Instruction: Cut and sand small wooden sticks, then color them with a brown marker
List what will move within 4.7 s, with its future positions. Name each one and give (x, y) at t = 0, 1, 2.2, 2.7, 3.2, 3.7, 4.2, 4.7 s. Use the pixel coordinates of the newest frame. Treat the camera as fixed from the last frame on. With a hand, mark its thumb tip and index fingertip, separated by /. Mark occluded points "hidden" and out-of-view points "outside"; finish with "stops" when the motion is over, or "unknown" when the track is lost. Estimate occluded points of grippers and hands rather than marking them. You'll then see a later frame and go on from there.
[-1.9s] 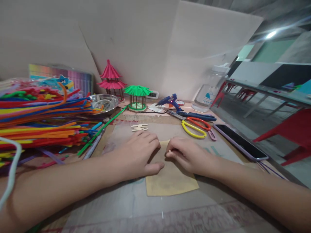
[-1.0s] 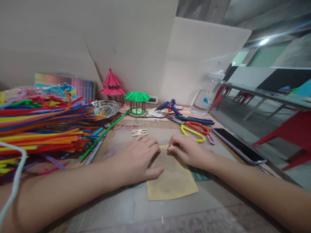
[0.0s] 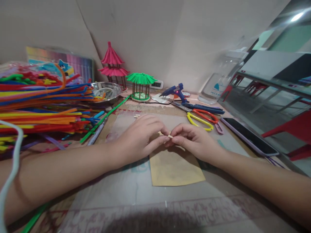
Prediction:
small wooden stick: (170, 137) (170, 140) (177, 122) (176, 126) (172, 134) (179, 130) (177, 128) (174, 134)
left hand: (170, 138)/(166, 140) (168, 136)/(166, 139) (166, 145)/(168, 140) (168, 151)/(170, 143) stops
right hand: (170, 138)/(172, 141) (167, 144)/(168, 147) (176, 128)/(176, 117) (176, 125)/(172, 130) (172, 133)/(173, 136) (175, 131)/(178, 134) (174, 132)/(178, 135) (173, 133)/(176, 137)

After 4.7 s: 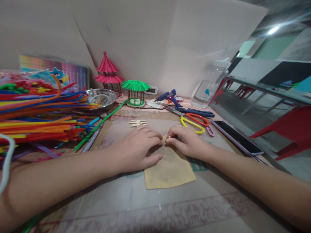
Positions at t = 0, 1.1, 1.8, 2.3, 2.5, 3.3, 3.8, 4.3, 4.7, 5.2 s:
left hand: (162, 156)/(162, 149) (161, 154)/(161, 147) (163, 140)/(160, 141) (164, 142)/(160, 140) (165, 143)/(162, 139) (162, 140)/(162, 136) (159, 149)/(161, 144) (160, 149)/(160, 146) (160, 150)/(161, 145) (161, 154)/(160, 147)
right hand: (167, 137)/(170, 141) (167, 138)/(170, 141) (164, 141)/(166, 136) (162, 146)/(164, 144) (163, 146)/(163, 145) (164, 139)/(165, 142) (168, 137)/(169, 137) (168, 138)/(163, 142) (169, 131)/(167, 133) (166, 137)/(168, 142)

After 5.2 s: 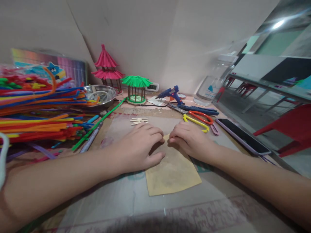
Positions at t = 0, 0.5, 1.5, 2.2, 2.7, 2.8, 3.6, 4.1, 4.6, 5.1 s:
small wooden stick: (169, 141) (167, 137) (169, 136) (170, 138) (168, 136) (168, 136) (168, 144) (166, 141) (139, 131) (139, 131)
left hand: (163, 154)/(162, 146) (163, 153)/(162, 147) (163, 152)/(162, 146) (163, 152)/(162, 147) (164, 149)/(164, 145) (165, 144)/(164, 144) (167, 141)/(167, 138) (165, 137)/(162, 137) (132, 120)/(128, 125) (144, 126)/(140, 128)
right hand: (169, 136)/(171, 141) (169, 135)/(170, 139) (169, 137)/(170, 142) (170, 136)/(171, 142) (170, 133)/(171, 134) (170, 136)/(172, 135) (167, 145)/(166, 149) (168, 142)/(164, 142) (171, 132)/(168, 131) (170, 133)/(166, 133)

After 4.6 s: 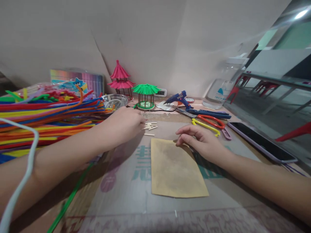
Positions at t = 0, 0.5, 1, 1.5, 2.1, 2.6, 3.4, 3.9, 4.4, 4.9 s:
small wooden stick: (149, 135) (149, 135) (151, 135) (160, 139) (172, 145) (187, 125) stops
small wooden stick: hidden hidden hidden hidden (169, 146) (170, 140) (173, 155) (182, 139) (178, 149) (177, 145)
left hand: (143, 124)/(140, 129) (154, 129)/(151, 131) (147, 133)/(145, 137) unknown
right hand: (180, 135)/(177, 135) (179, 137)/(176, 137) (180, 138)/(176, 138) (179, 139)/(175, 139) (176, 147)/(174, 148) (191, 122)/(189, 124) (178, 152)/(175, 156) (179, 134)/(181, 139) (176, 146)/(181, 149) (177, 143)/(183, 149)

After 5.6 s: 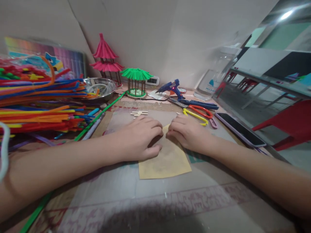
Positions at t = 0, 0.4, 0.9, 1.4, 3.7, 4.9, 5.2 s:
small wooden stick: (167, 134) (169, 129) (167, 133) (168, 137) (157, 118) (154, 116) (154, 118)
scissors with yellow and orange handles: (192, 111) (192, 111) (192, 111) (192, 111) hidden (186, 130) (185, 132)
left hand: (160, 147)/(160, 139) (165, 143)/(162, 138) (166, 134)/(164, 134) (165, 134)/(165, 131) (159, 122)/(156, 121) (153, 115)/(154, 123) (152, 117)/(155, 125)
right hand: (167, 133)/(172, 140) (170, 129)/(175, 127) (167, 137)/(167, 139) (167, 138)/(165, 142) unknown

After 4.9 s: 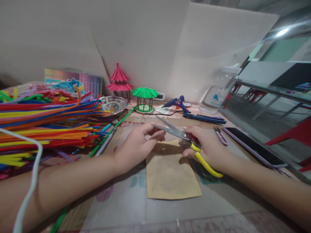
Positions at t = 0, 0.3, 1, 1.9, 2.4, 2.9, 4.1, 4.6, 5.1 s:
small wooden stick: (164, 133) (164, 135) (165, 135) (166, 137) (165, 131) (163, 136) (166, 133) (163, 127) (161, 138)
left hand: (164, 132)/(164, 139) (163, 133)/(165, 142) (163, 135)/(166, 142) (163, 137)/(166, 146) (164, 134)/(165, 141) (158, 135)/(165, 139) (165, 135)/(167, 140) (167, 132)/(166, 127) (167, 131)/(165, 137)
right hand: (179, 150)/(182, 137) (177, 153)/(183, 141) (177, 154)/(182, 141) (179, 157)/(185, 141) (180, 152)/(183, 132) (178, 154)/(182, 137) (182, 142)/(188, 135) unknown

